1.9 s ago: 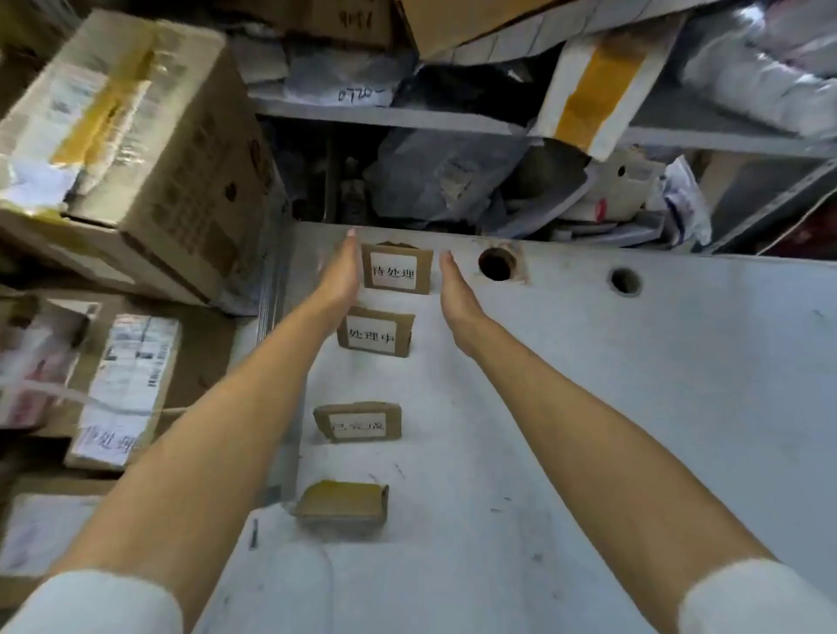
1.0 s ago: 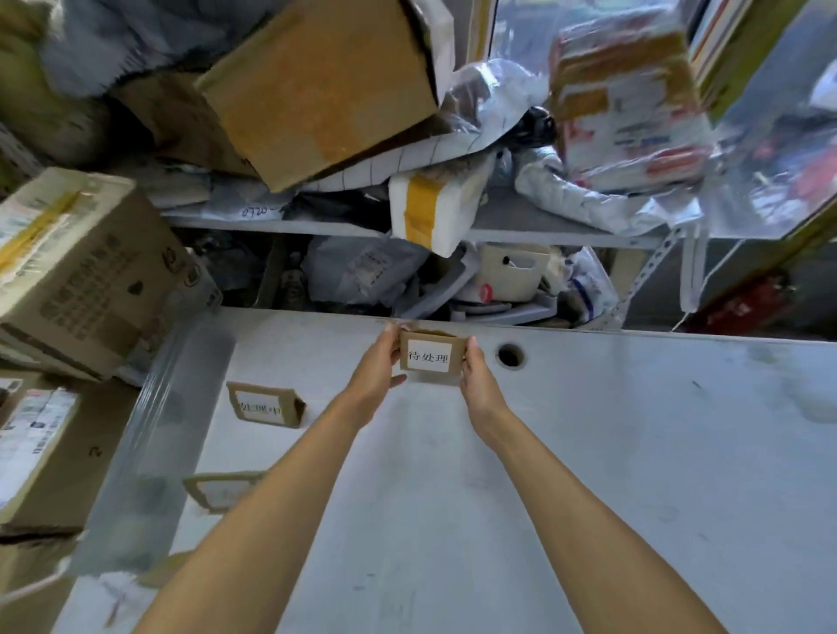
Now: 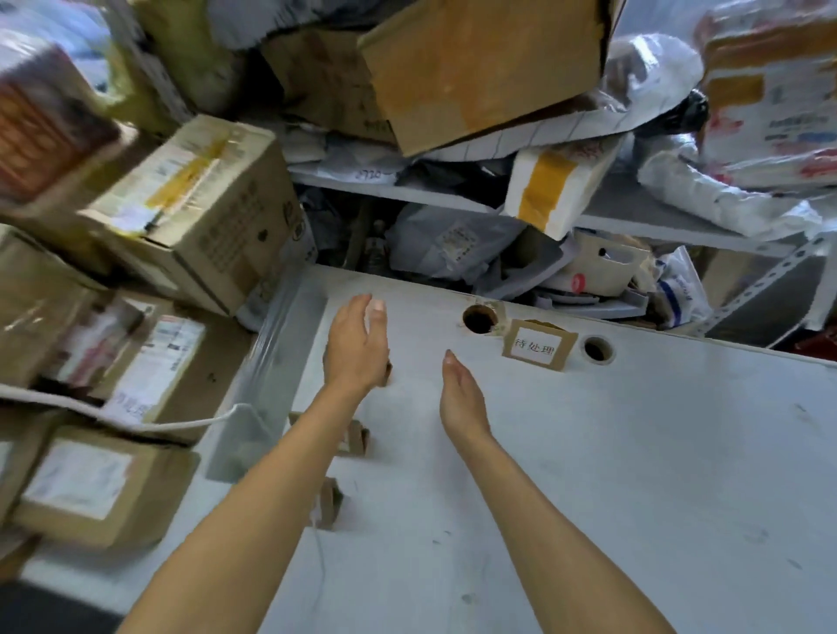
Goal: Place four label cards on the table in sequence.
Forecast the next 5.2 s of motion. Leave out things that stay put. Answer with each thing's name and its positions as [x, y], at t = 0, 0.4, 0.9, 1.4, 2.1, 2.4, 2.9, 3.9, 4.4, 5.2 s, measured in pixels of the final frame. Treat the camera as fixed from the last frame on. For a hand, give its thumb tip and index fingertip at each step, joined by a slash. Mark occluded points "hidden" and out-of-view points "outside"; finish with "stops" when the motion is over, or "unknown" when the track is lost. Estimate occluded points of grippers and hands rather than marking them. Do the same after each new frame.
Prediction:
cardboard label card 处理中: [386, 374] [356, 363] [346, 348] [534, 416] [704, 382] [699, 385] stops
cardboard label card 已完成: [348, 437] [348, 437] [348, 437] [348, 437] [348, 437] [348, 437] [348, 437] [328, 422] [397, 381] [793, 422]
left hand: [374, 303]/[366, 294] [313, 316]/[334, 339] [293, 312]/[320, 331] [496, 382]/[526, 404] [683, 348]/[715, 372] [684, 358]/[710, 371] [622, 373]/[614, 371] [267, 387]/[283, 381] [333, 360]/[373, 364] outside
right hand: [450, 358]/[449, 350] [382, 350]/[361, 356] [382, 337]/[354, 344] [602, 407]/[567, 417] [783, 378]/[756, 381] [777, 382]/[748, 379] [730, 422]/[698, 422] [349, 415]/[319, 434] [442, 377]/[411, 385] outside

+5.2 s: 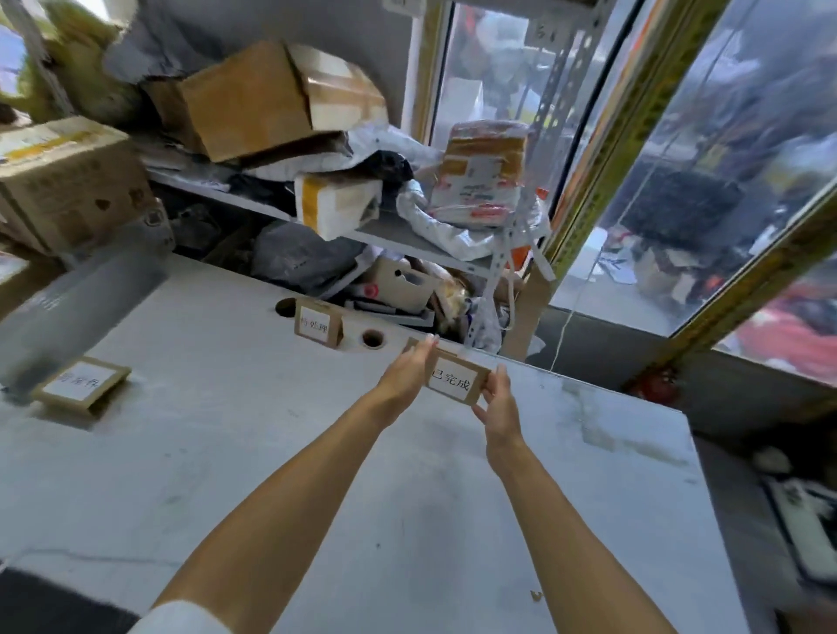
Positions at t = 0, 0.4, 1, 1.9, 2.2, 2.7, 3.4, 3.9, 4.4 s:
cardboard label card 已完成: [455, 376] [514, 385] [533, 402] stops
cardboard label card 异常件: [81, 383] [81, 383] [81, 383] [81, 383] [81, 383] [101, 383] [259, 355] [419, 395] [508, 460]
left hand: [432, 333]/[452, 352] [500, 344]/[512, 353] [526, 360]/[530, 370] [287, 330]/[304, 340] [111, 333]/[126, 336] [49, 330]/[74, 350] [210, 311]/[232, 330] [382, 361]/[408, 380] [475, 426]/[497, 445]
right hand: [499, 367]/[467, 369] [566, 370]/[535, 368] [585, 391]/[559, 386] [383, 390]/[375, 398] [210, 366]/[208, 379] [93, 350]/[55, 365] [279, 340]/[254, 343] [455, 393]/[432, 393] [560, 472]/[529, 458]

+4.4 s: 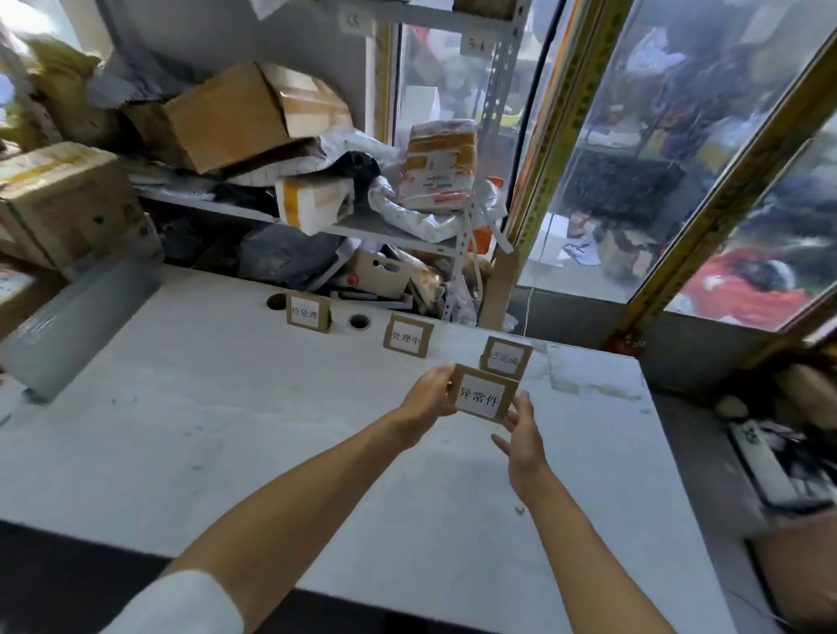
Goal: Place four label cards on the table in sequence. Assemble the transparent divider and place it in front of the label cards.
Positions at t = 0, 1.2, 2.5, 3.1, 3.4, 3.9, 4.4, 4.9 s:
cardboard label card 异常件: [481, 393] [593, 384] stops
stack of transparent divider panels: [81, 324] [81, 324] [81, 324] [81, 324] [81, 324] [81, 324] [94, 313] [107, 339]
left hand: [450, 363]/[470, 379] [601, 353]/[622, 362] [514, 377]/[496, 366] [47, 581]/[18, 573] outside outside [48, 334]/[26, 293] [53, 341]/[67, 315]
right hand: [522, 393]/[498, 390] [651, 366]/[623, 365] [546, 404]/[541, 400] [223, 467]/[243, 412] [116, 487]/[149, 422] [56, 382]/[94, 337] [126, 367]/[171, 345] [142, 404]/[174, 388]

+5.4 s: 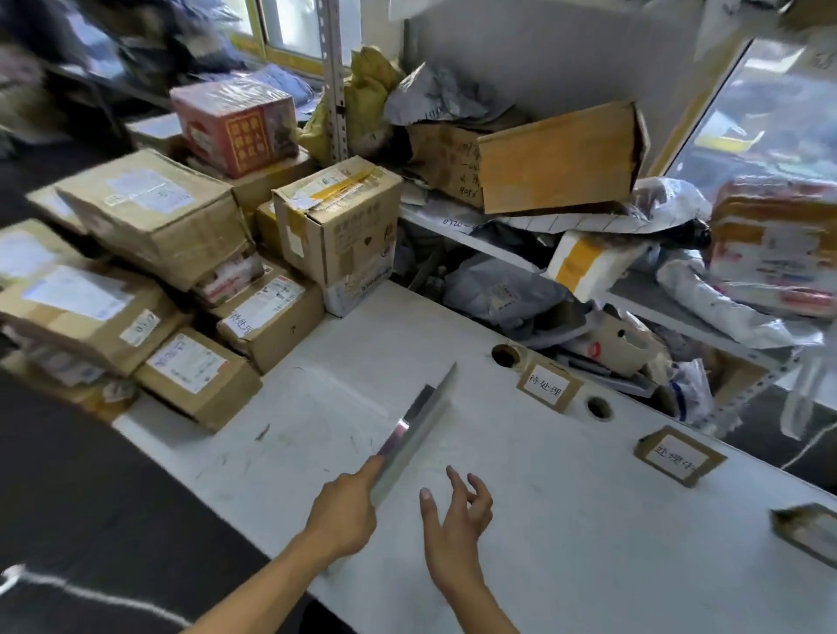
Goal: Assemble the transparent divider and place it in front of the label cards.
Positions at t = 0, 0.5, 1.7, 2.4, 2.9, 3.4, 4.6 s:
stack of transparent divider panels: [388, 457] [399, 472] [426, 467] [446, 490] stops
transparent divider panel with dark strip: hidden hidden [507, 470] [530, 469] [597, 466] [594, 468] [592, 478]
transparent divider panel with dark strip: hidden hidden hidden [522, 442] [587, 546] [581, 559] [582, 578]
left hand: [366, 494]/[381, 449] [387, 473]/[392, 462] [445, 454]/[443, 410] [461, 445]/[487, 404] [606, 598]/[584, 539] [597, 597]/[593, 551] outside/[594, 584]
right hand: [424, 492]/[444, 467] [465, 512]/[476, 487] [553, 442]/[547, 421] [587, 440]/[566, 432] [632, 438]/[590, 436] [615, 434]/[602, 436] [634, 446]/[599, 442]

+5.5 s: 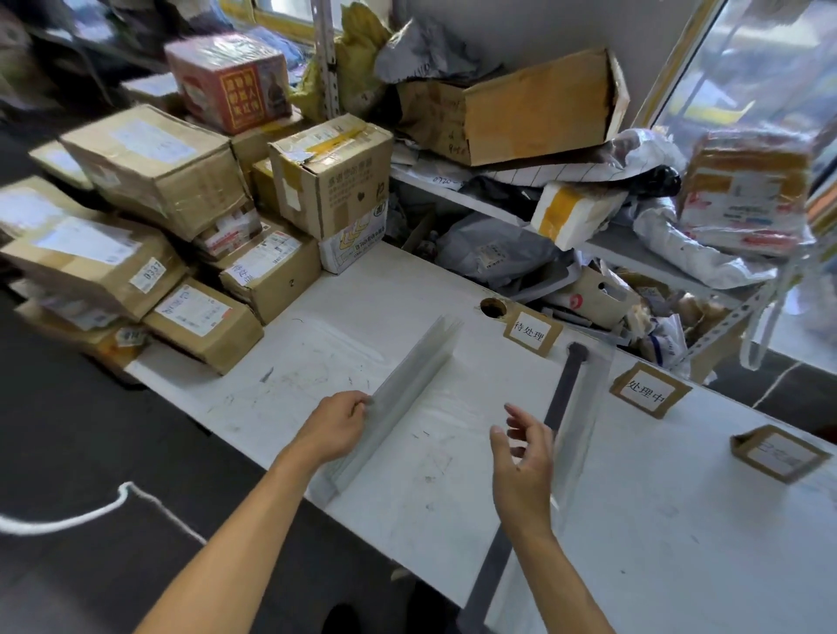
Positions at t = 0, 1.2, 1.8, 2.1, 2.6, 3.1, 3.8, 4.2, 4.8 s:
stack of transparent divider panels: [387, 408] [309, 497] [390, 404] [413, 433] stops
transparent divider panel with dark strip: hidden [409, 395] [444, 471] [446, 471] [523, 430] [673, 486] [704, 484] [685, 505] [690, 501]
transparent divider panel with dark strip: hidden hidden hidden [368, 419] [456, 518] outside outside outside [689, 621]
left hand: [357, 400]/[371, 401] [372, 396]/[383, 392] [359, 427]/[364, 425] [346, 410]/[359, 394] [459, 520]/[494, 489] outside outside/[776, 602] outside/[736, 612] outside/[742, 614]
right hand: [497, 425]/[504, 405] [378, 349]/[431, 353] [454, 432]/[456, 418] [448, 436]/[457, 420] [561, 401]/[543, 378] [767, 467]/[688, 442] [779, 478]/[721, 474] [724, 517]/[741, 506] [747, 516]/[741, 517]

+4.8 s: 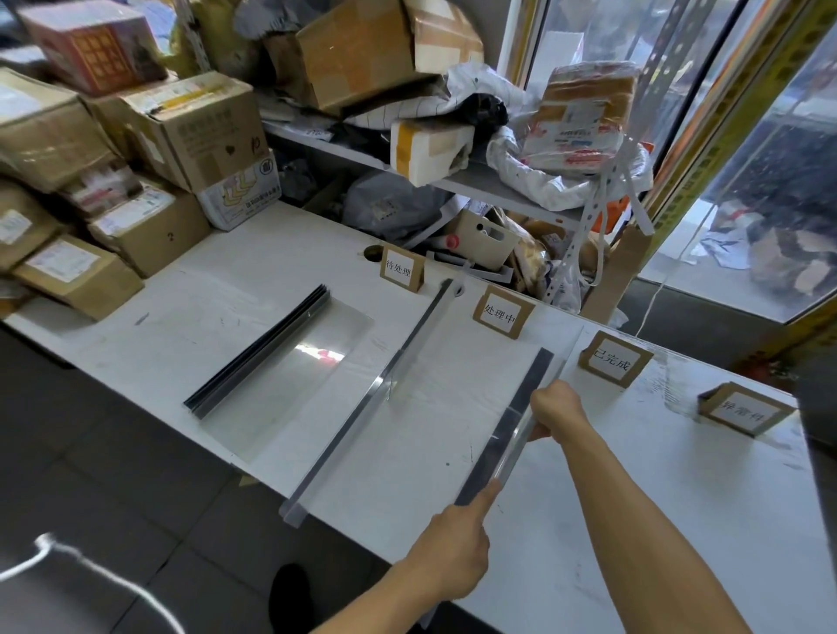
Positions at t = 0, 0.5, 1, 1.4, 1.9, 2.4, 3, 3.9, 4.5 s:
stack of transparent divider panels: [275, 369] [275, 369] [275, 369] [275, 369] [275, 369] [275, 369] [269, 361] [186, 330] [250, 356]
transparent divider panel with dark strip: [526, 405] [534, 387] stops
transparent divider panel with dark strip: [479, 490] [491, 479] [492, 478] [496, 473] [496, 477] [474, 486] stops
transparent divider panel with dark strip: hidden hidden hidden hidden hidden hidden hidden [234, 328] [210, 344]
left hand: [485, 528]/[499, 469] [490, 536]/[502, 474] [501, 536]/[502, 481] [508, 525]/[508, 476] [510, 531]/[507, 482] [356, 399]/[372, 399] [207, 376]/[214, 367] [217, 366]/[203, 368] [205, 356]/[212, 353]
right hand: [543, 401]/[537, 402] [558, 374]/[555, 379] [551, 378]/[553, 388] [554, 376]/[557, 373] [550, 381]/[551, 386] [552, 382]/[575, 383] [468, 393]/[491, 375] [211, 288]/[257, 293] [212, 319]/[236, 319]

